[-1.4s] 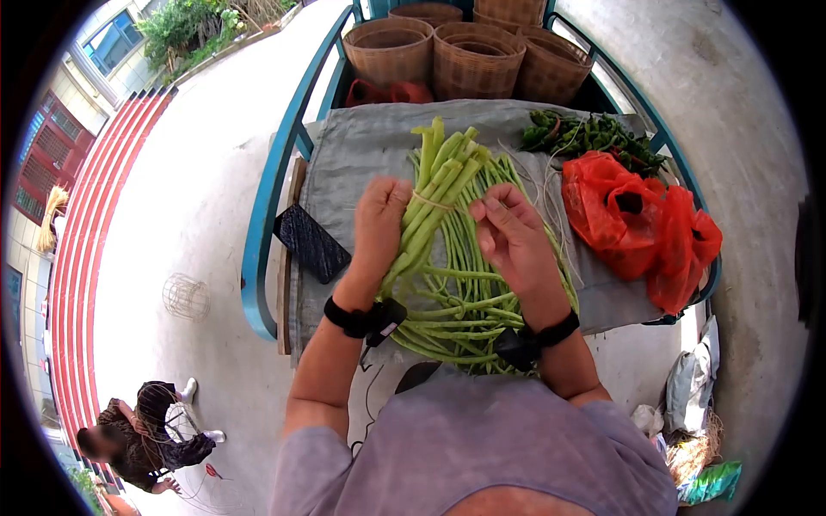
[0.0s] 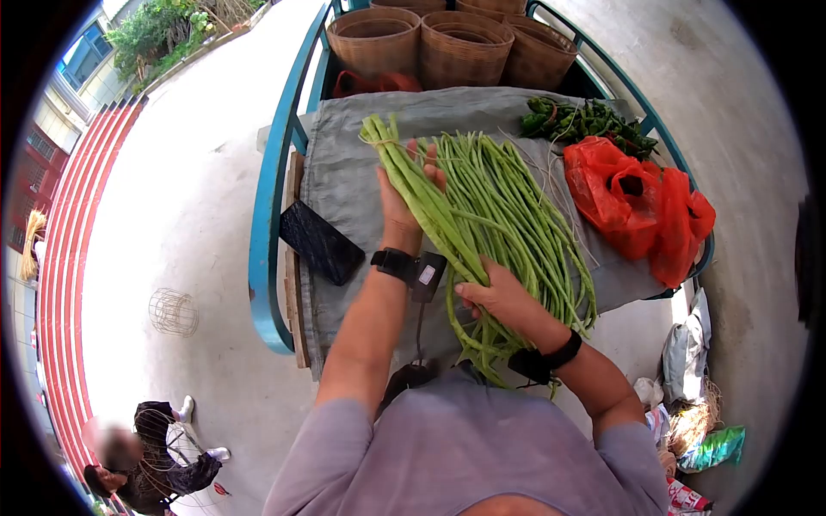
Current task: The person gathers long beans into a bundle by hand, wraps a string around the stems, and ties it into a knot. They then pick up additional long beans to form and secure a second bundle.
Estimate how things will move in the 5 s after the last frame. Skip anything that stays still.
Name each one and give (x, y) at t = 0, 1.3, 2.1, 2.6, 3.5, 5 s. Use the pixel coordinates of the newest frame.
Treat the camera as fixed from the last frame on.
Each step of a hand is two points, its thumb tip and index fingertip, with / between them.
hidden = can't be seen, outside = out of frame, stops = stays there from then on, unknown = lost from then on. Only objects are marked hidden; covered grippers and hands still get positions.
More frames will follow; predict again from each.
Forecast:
tied bundle of long beans: (445, 235) (434, 277) (426, 284) (425, 286) (420, 262) (409, 248)
pile of loose long beans: (516, 226) (515, 225) (512, 228) (557, 221) (548, 211) (548, 208)
left hand: (378, 162)/(412, 143) (454, 260)/(447, 251) (449, 267)/(444, 260) (450, 274)/(443, 265) (484, 309)/(488, 280) (429, 204)/(444, 208)
right hand: (458, 288)/(458, 271) (460, 248)/(453, 235) (459, 261)/(461, 255) (562, 252)/(559, 248) (521, 218)/(518, 208) (526, 232)/(532, 210)

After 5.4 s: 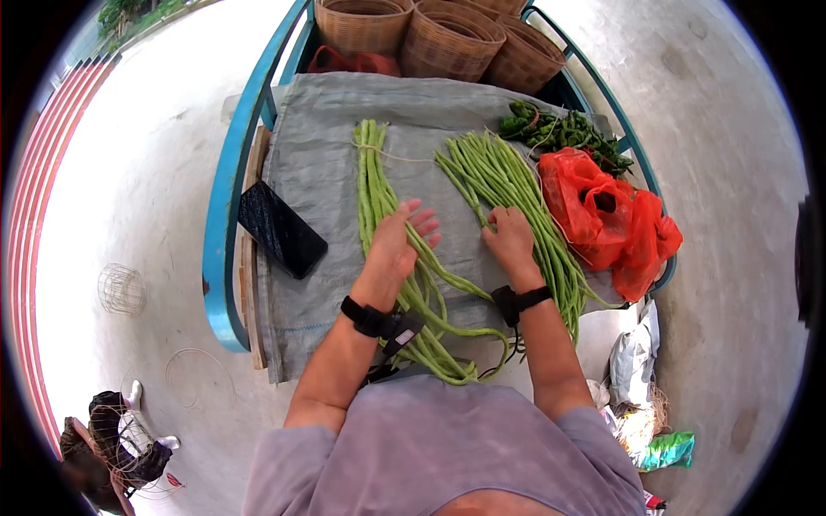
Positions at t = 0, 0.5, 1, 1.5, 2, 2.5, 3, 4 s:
bundle of long beans: (441, 271) (457, 270) (459, 268) (444, 269) (453, 263) (449, 269) (451, 263) (449, 273)
left hand: (405, 204)/(417, 203) (434, 214)/(442, 220) (426, 204)/(442, 203) (411, 211)/(427, 208) (421, 210)/(433, 202) (417, 210)/(431, 222) (415, 206)/(431, 206) (427, 203)/(434, 205)
right hand: (489, 223)/(496, 213) (477, 272)/(479, 258) (480, 280)/(479, 265) (472, 250)/(477, 240) (467, 265)/(470, 255) (489, 230)/(491, 215) (479, 263)/(476, 252) (489, 256)/(491, 242)

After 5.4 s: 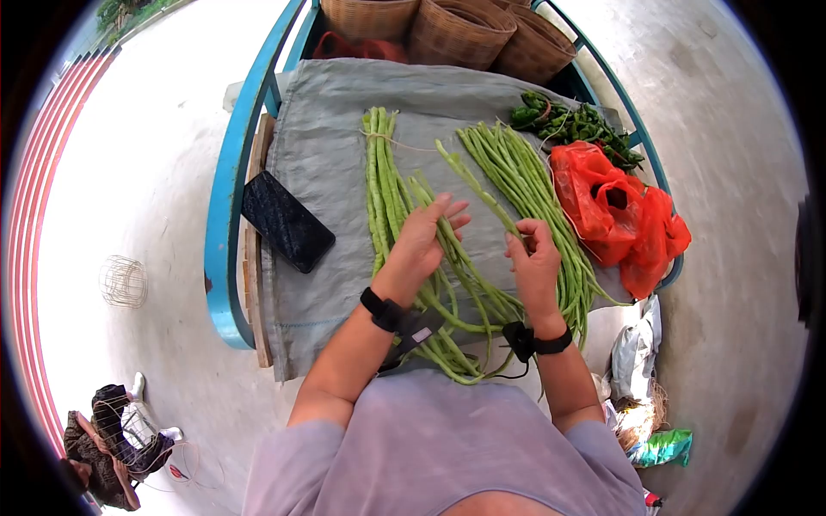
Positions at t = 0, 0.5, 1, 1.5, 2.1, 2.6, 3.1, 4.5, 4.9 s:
bundle of long beans: (465, 268) (466, 265) (465, 260) (465, 265) (464, 260) (463, 257) (465, 256) (477, 256) (468, 252)
left hand: (446, 196)/(452, 195) (439, 193)/(451, 196) (444, 195)/(459, 202) (444, 202)/(446, 209) (446, 203)/(456, 197) (438, 205)/(449, 198) (444, 207)/(457, 201) (391, 170)/(396, 187) (399, 176)/(404, 193)
right hand: (511, 238)/(517, 232) (494, 264)/(501, 257) (473, 250)/(479, 237) (506, 202)/(512, 192) (479, 242)/(484, 228) (482, 267)/(485, 255) (488, 261)/(491, 244) (551, 321)/(561, 292) (573, 321)/(585, 271)

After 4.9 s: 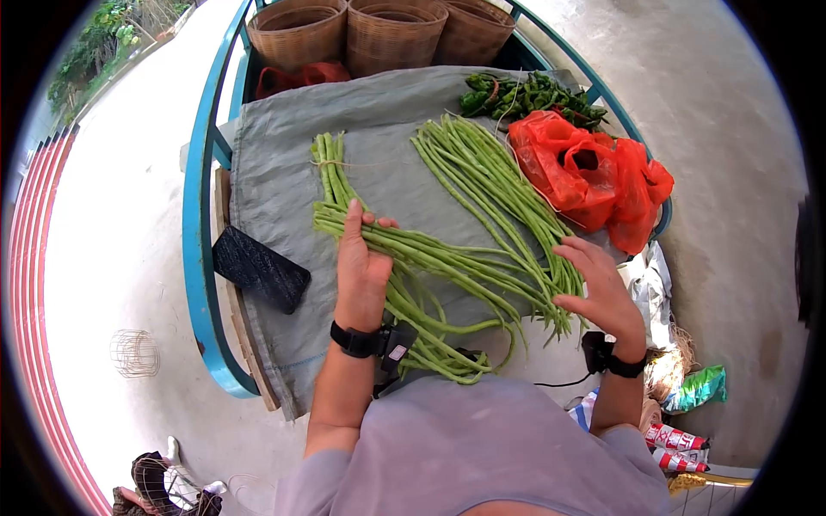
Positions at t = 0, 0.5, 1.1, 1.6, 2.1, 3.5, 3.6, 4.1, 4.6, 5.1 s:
bundle of long beans: (436, 258) (423, 256) (423, 267) (424, 270) (439, 272) (433, 272) (435, 271) (417, 288) (421, 273) (422, 273)
thin straw string: hidden hidden hidden hidden hidden (417, 223) (422, 215) (373, 240) (370, 225) (364, 231)
left hand: (350, 200)/(359, 215) (380, 203)/(383, 211) (393, 210)/(395, 213) (390, 207)/(398, 196) (396, 208)/(406, 210) (437, 222)/(434, 207) (440, 222)/(433, 206) (426, 220)/(424, 221) (385, 202)/(409, 209) (374, 205)/(405, 202)
right hand: (560, 302)/(561, 249) (408, 271)/(401, 238) (468, 206)/(474, 197) (462, 247)/(462, 234) (460, 266)/(455, 256) (505, 223)/(498, 211) (510, 200)/(503, 187) (377, 268)/(376, 246) (472, 201)/(479, 197) (459, 260)/(457, 251)

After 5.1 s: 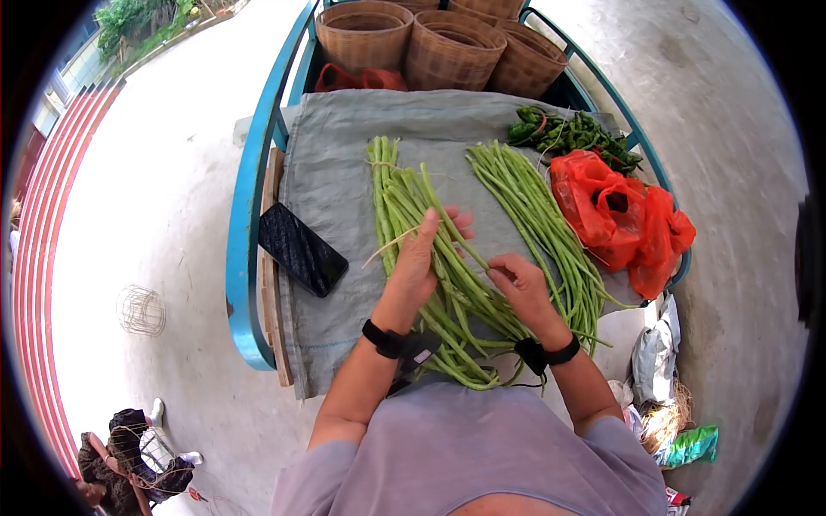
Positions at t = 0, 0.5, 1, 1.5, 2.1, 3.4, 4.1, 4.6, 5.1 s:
bundle of long beans: (460, 279) (457, 285) (457, 283) (456, 282) (461, 288) (459, 293) (462, 299) stops
thin straw string: (413, 231) (426, 237) (571, 135) (446, 229) (413, 225) (457, 270) (470, 268) (478, 265) (478, 266)
left hand: (428, 209)/(454, 211) (451, 224)/(452, 219) (455, 221)/(452, 220) (457, 227)/(458, 221) (470, 225)/(476, 229) (464, 227)/(480, 254) (462, 228)/(477, 249) (460, 228)/(479, 232) (466, 223)/(483, 211)
right hand: (492, 274)/(492, 265) (441, 235)/(434, 221) (596, 158)/(573, 147) (479, 223)/(478, 218) (423, 259)/(406, 236) (458, 219)/(454, 212) (498, 233)/(499, 236) stops

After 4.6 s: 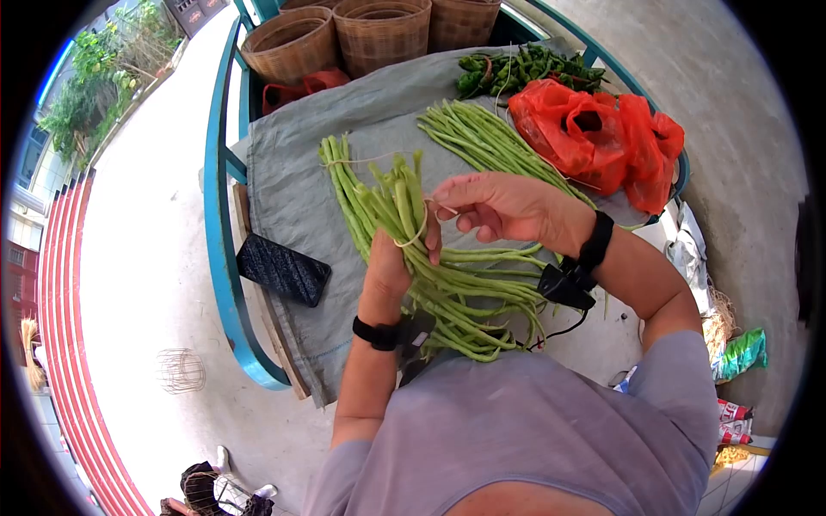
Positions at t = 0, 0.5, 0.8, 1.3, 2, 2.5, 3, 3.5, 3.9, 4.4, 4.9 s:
bundle of long beans: (429, 273) (432, 273) (434, 272) (440, 273) (439, 258) (438, 255) (445, 229) (445, 209) (438, 237) (447, 234) (447, 234)
thin straw string: (418, 237) (423, 236) (427, 237) (432, 236) (420, 214) (411, 207) (397, 177) (384, 114) (365, 150) stops
single long bean: hidden hidden hidden hidden hidden hidden hidden hidden (470, 185) (497, 168) (510, 272)
left hand: (404, 203)/(427, 200) (408, 196)/(429, 177) (405, 198)/(440, 208) (416, 192)/(447, 194) (401, 193)/(428, 193) (387, 187)/(404, 189) (369, 178)/(390, 173) (402, 173)/(400, 157) (425, 203)/(423, 188) (424, 211)/(402, 190) (412, 205)/(428, 200)
right hand: (442, 194)/(439, 204) (442, 193)/(440, 199) (444, 201)/(442, 207) (441, 202)/(450, 202) (457, 201)/(455, 193) (428, 228)/(436, 222) (451, 269)/(450, 198) (415, 199)/(410, 176) (423, 209)/(422, 187) (497, 176)/(505, 173) (556, 295)/(547, 278)

